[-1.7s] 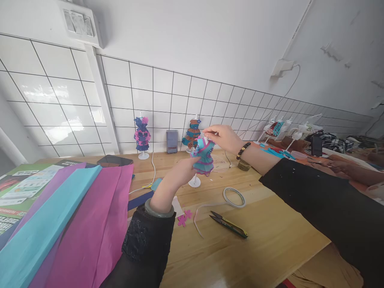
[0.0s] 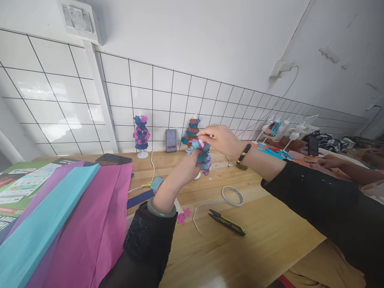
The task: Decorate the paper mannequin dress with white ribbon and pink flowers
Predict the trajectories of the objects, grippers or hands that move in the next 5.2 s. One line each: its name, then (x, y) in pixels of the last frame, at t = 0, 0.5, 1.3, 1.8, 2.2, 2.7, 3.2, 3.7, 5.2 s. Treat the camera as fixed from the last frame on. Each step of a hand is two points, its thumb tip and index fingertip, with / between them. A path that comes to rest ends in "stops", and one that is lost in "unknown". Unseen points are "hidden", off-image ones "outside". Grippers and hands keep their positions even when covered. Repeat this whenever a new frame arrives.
left hand: (200, 165)/(205, 156) (199, 163)/(203, 157) (195, 165)/(204, 154) (196, 163)/(199, 153) (195, 162)/(198, 154) (193, 164)/(198, 155) (186, 162)/(191, 153) (186, 160)/(190, 151) (186, 162)/(188, 154)
right hand: (203, 136)/(197, 139) (209, 132)/(206, 135) (208, 134)/(205, 138) (208, 134)/(206, 137) (208, 133)/(207, 137) (206, 133)/(205, 136) (203, 132)/(206, 137) (202, 132)/(207, 138) (234, 144)/(230, 142)

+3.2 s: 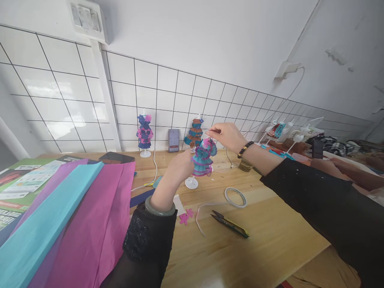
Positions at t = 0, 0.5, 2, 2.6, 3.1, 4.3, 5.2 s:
left hand: (190, 162)/(194, 153) (191, 160)/(194, 151) (190, 162)/(192, 154) (185, 170)/(182, 160) (191, 198)/(190, 198) (154, 195)/(158, 185) (175, 192)/(172, 198)
right hand: (208, 133)/(210, 137) (207, 132)/(211, 138) (239, 145)/(234, 143) (224, 180)/(222, 183) (227, 182)/(231, 194) (220, 191)/(214, 189) (222, 190)/(216, 189)

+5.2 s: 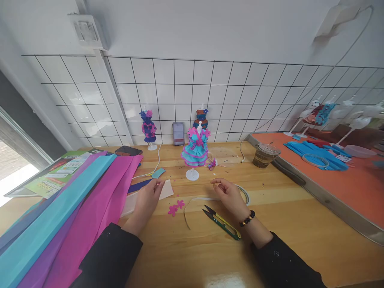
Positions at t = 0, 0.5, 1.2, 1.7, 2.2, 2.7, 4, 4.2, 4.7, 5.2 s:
mannequin in teal and pink paper dress: (196, 150) (196, 150) (196, 150) (196, 150) (194, 149) (190, 148) (186, 149) (186, 149) (185, 149) (190, 150)
left hand: (163, 183)/(162, 188) (163, 182)/(156, 196) (162, 182)/(158, 173) (175, 180)/(173, 174) (196, 169)/(191, 171) (192, 168)/(188, 173) (186, 169)/(184, 172) (186, 169)/(185, 171) (187, 169)/(186, 168) (189, 168)/(185, 171)
right hand: (215, 186)/(211, 184) (212, 185)/(217, 197) (210, 190)/(205, 181) (209, 188)/(203, 184) (211, 187)/(204, 184) (211, 187)/(204, 184) (208, 188)/(210, 196) (209, 185)/(214, 201) (209, 186)/(212, 201) (211, 184)/(214, 197)

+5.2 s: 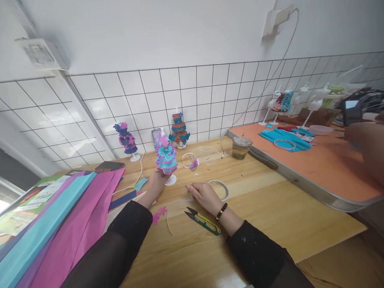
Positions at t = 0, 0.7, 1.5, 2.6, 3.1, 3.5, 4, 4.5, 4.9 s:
white ribbon tape strip: (167, 218) (167, 218) (167, 218) (167, 218) (169, 209) (175, 209) (174, 212) (175, 213) (176, 215)
left hand: (170, 173)/(168, 177) (171, 175)/(169, 180) (171, 176)/(168, 181) (165, 193)/(167, 193) (172, 196)/(175, 192) (179, 205)/(180, 193) stops
right hand: (188, 186)/(193, 198) (189, 184)/(194, 197) (189, 184)/(193, 197) (190, 200)/(188, 200) (190, 192)/(190, 195) (191, 190)/(189, 191) (193, 187)/(190, 182) (197, 181)/(197, 178) (179, 203)/(177, 200)

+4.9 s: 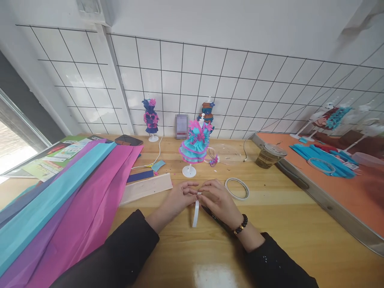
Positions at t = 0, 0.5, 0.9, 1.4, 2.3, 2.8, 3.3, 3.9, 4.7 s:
left hand: (202, 197)/(198, 186) (203, 198)/(200, 188) (203, 197)/(200, 189) (203, 199)/(202, 190) (202, 201)/(204, 192) (201, 193)/(201, 198) (202, 192)/(202, 196) (203, 196)/(205, 197) (202, 200)/(200, 192)
right hand: (202, 195)/(199, 192) (203, 193)/(200, 194) (203, 192)/(199, 195) (203, 191)/(201, 197) (201, 193)/(196, 191) (202, 192)/(195, 191) (202, 192)/(197, 188) (203, 192)/(198, 187) (206, 187)/(202, 180)

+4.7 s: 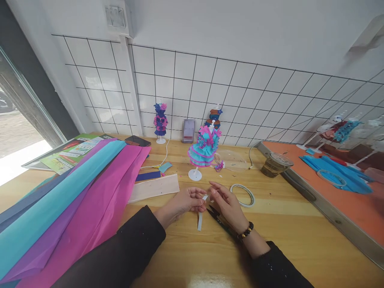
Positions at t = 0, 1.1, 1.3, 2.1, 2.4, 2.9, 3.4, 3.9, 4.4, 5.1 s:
white ribbon tape strip: (201, 213) (200, 217) (199, 217) (201, 218) (201, 221) (201, 222) (201, 222) (199, 223) (199, 224) hidden
black and yellow thread snips: (221, 222) (217, 219) (218, 221) (228, 210) (225, 209) (221, 208) (221, 209) (221, 211) (221, 208) (218, 200)
left hand: (209, 202)/(206, 195) (207, 206)/(207, 197) (207, 207)/(207, 196) (210, 209)/(211, 197) (212, 210)/(213, 198) (213, 212)/(214, 200) (212, 213)/(214, 200) (210, 213)/(210, 193) (213, 213)/(214, 202) (207, 199)/(209, 196)
right hand: (213, 190)/(209, 183) (223, 226)/(218, 223) (233, 236)/(220, 227) (225, 210)/(220, 213) (223, 210)/(220, 215) (220, 211)/(218, 213) (221, 210)/(218, 212) (220, 213)/(215, 208) (220, 212)/(215, 204) (218, 207)/(216, 196)

